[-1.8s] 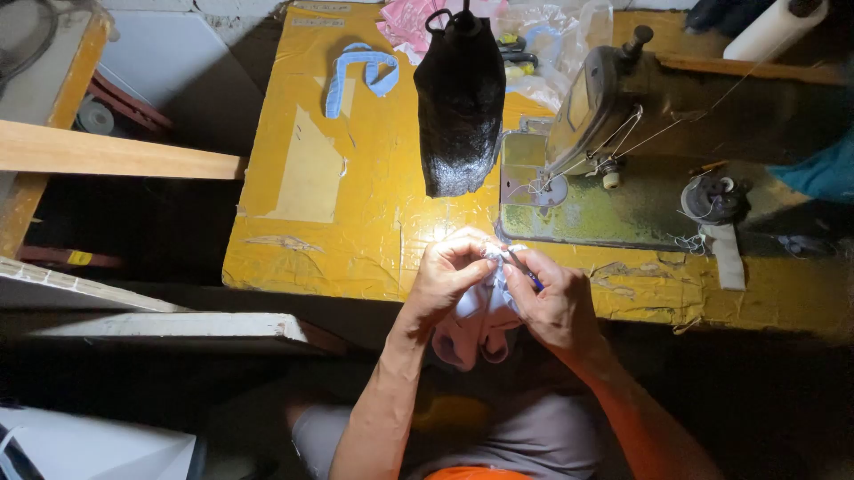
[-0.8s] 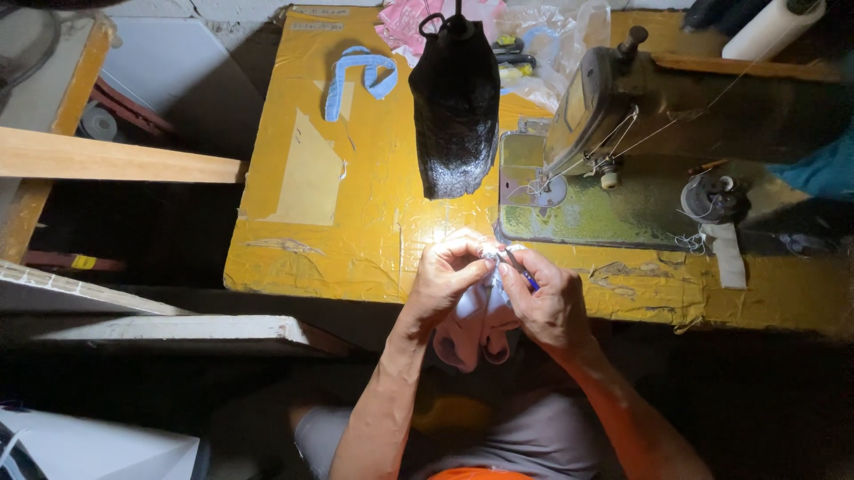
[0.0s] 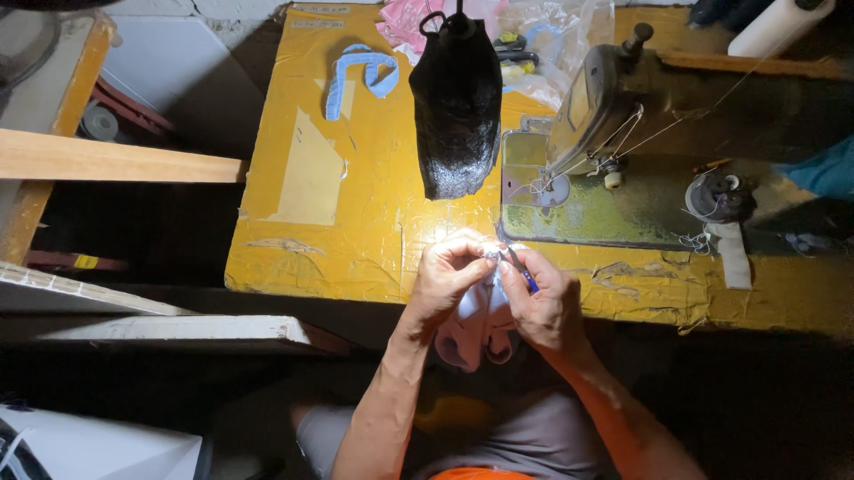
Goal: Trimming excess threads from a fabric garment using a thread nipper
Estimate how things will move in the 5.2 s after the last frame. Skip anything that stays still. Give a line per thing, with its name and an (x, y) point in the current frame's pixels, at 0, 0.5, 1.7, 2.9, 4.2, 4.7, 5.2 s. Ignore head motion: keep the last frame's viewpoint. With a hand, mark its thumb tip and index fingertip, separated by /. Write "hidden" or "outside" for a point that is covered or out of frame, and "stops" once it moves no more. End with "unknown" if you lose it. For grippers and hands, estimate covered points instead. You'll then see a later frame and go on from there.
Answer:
blue-handled thread nipper: (523, 272) (531, 275) (523, 273) (524, 291) (519, 275) (531, 257) (523, 272)
left hand: (497, 261)/(492, 260) (499, 265)/(495, 260) (497, 267)/(494, 263) (458, 283)/(513, 314) (488, 264)/(493, 268) stops
right hand: (506, 261)/(501, 263) (510, 270)/(514, 278) (506, 267)/(506, 277) (515, 285)/(506, 279) (502, 271)/(511, 278) (514, 255)/(517, 266) (505, 268)/(511, 278)

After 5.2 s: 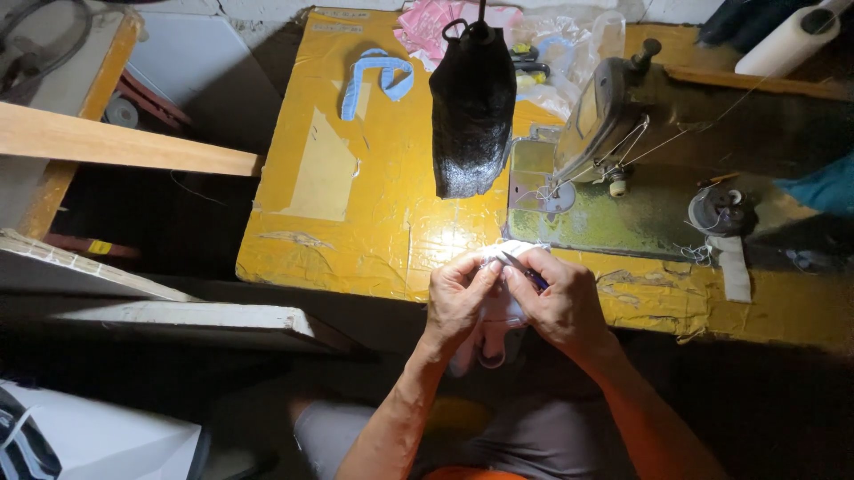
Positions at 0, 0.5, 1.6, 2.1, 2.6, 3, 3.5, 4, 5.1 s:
blue-handled thread nipper: (527, 272) (539, 265) (542, 276) (538, 272) (554, 254) (547, 248) (524, 269) (524, 266) (555, 245)
left hand: (496, 263)/(501, 273) (499, 265)/(504, 272) (496, 263)/(500, 266) (497, 264)/(502, 267) (494, 258)/(461, 223) (481, 233)/(483, 256) (484, 238)/(486, 255) (482, 235)/(488, 262) (483, 234)/(487, 263)
right hand: (510, 268)/(515, 278) (504, 268)/(513, 250) (517, 276)/(525, 286) (514, 264)/(520, 285) (526, 255)/(525, 257) (522, 248)/(528, 263) (506, 259)/(515, 270) (508, 257)/(517, 270) (522, 243)/(522, 244)

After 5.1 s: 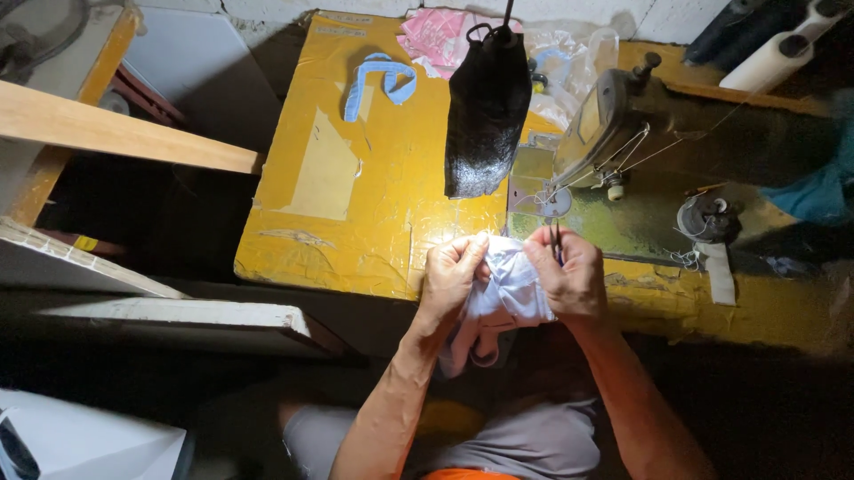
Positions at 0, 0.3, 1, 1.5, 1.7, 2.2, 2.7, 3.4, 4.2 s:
blue-handled thread nipper: (556, 247) (519, 266) (551, 264) (561, 251) (538, 275) (543, 267) (513, 260) (551, 265) (563, 267)
right hand: (524, 245)/(524, 246) (490, 256)/(494, 252) (522, 266)/(527, 278) (532, 241)/(538, 236) (513, 274)/(530, 254) (518, 258)/(527, 255) (513, 261)/(521, 262) (529, 258)/(522, 258) (524, 264)/(524, 242)

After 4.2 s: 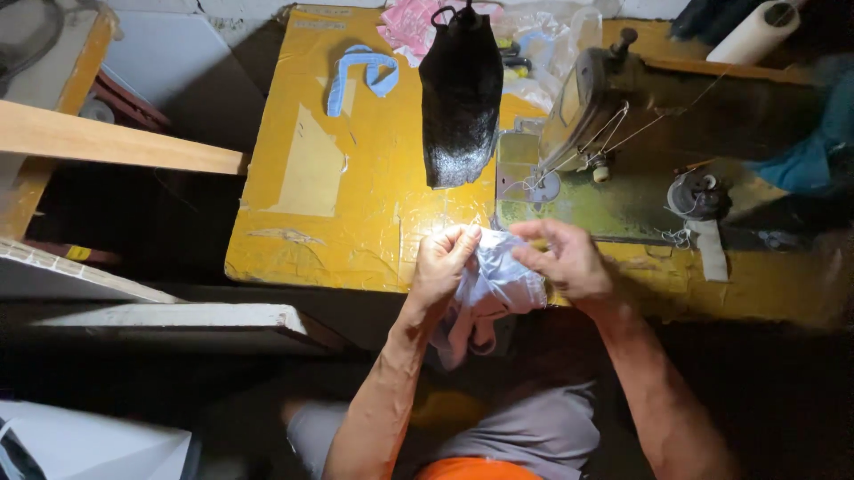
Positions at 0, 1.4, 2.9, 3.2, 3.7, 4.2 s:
blue-handled thread nipper: (550, 252) (518, 273) (515, 269) (515, 273) (531, 271) (498, 268)
left hand: (481, 228)/(480, 259) (490, 267)/(465, 255) stops
right hand: (511, 251)/(511, 229) (505, 268)/(509, 270) (496, 271)/(502, 266) (499, 272)/(508, 274) (506, 257)/(505, 268) (498, 276)/(499, 262)

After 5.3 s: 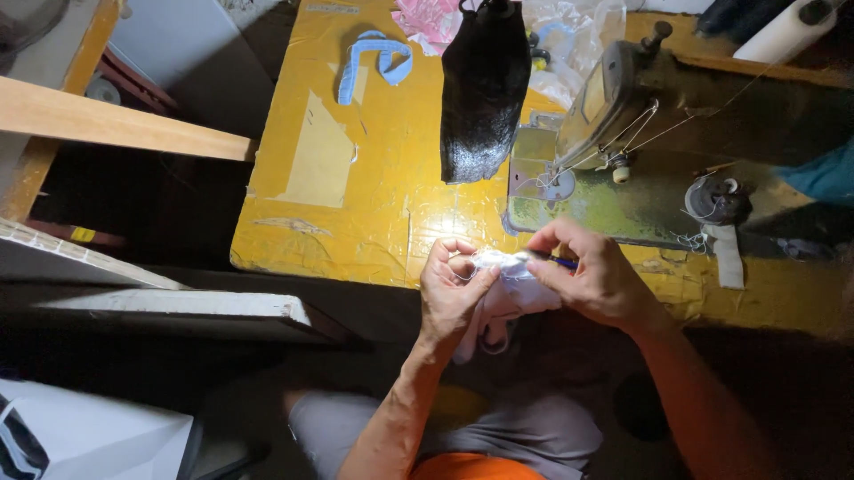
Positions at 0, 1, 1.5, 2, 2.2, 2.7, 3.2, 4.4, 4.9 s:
pale lavender fabric garment: (504, 295) (503, 294) (504, 296) (497, 290) (492, 291) (485, 296) (486, 296) (486, 299) (496, 289)
blue-handled thread nipper: (554, 260) (551, 260) (558, 260) (565, 251) (557, 271) (528, 269) (527, 269) (517, 270) (557, 264)
left hand: (498, 268)/(476, 253) (500, 268)/(472, 249) (498, 255)/(493, 250) (494, 246)/(496, 258) stops
right hand: (529, 263)/(533, 248) (521, 261)/(515, 258) (533, 259)/(529, 260) (525, 240)/(532, 239) (536, 258)/(535, 253) (506, 261)/(510, 265) (505, 261)/(508, 268) (504, 259)/(509, 257) (534, 251)/(532, 258)

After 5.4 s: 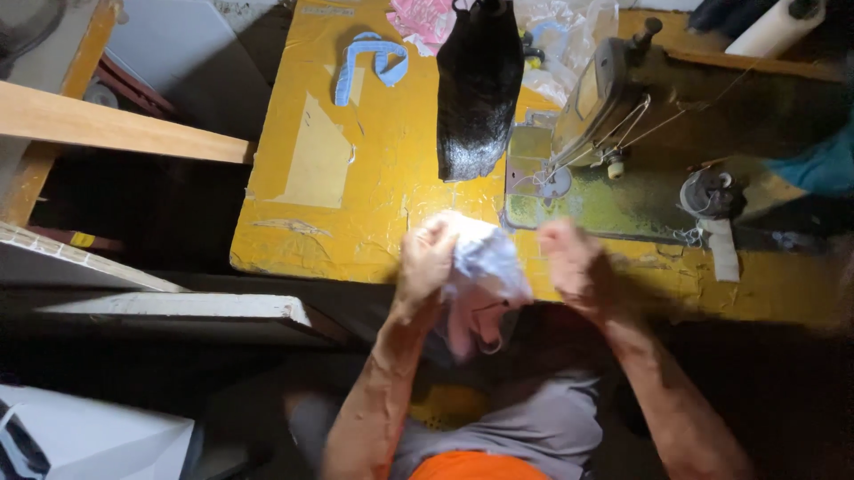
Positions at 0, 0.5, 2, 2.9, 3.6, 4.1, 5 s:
blue-handled thread nipper: (551, 254) (546, 247) (519, 256) (517, 262) (510, 253) (537, 260) hidden
left hand: (467, 229)/(478, 236) (476, 223)/(478, 232) (473, 230)/(476, 233) (471, 230)/(474, 231) (472, 231)/(474, 233) (478, 231)/(481, 234) (490, 258)/(464, 256)
right hand: (548, 255)/(545, 243) (512, 246)/(512, 248) (504, 248)/(505, 258) (501, 255)/(499, 265) (496, 249)/(507, 258) (498, 268)/(506, 230) (520, 277)/(517, 270)

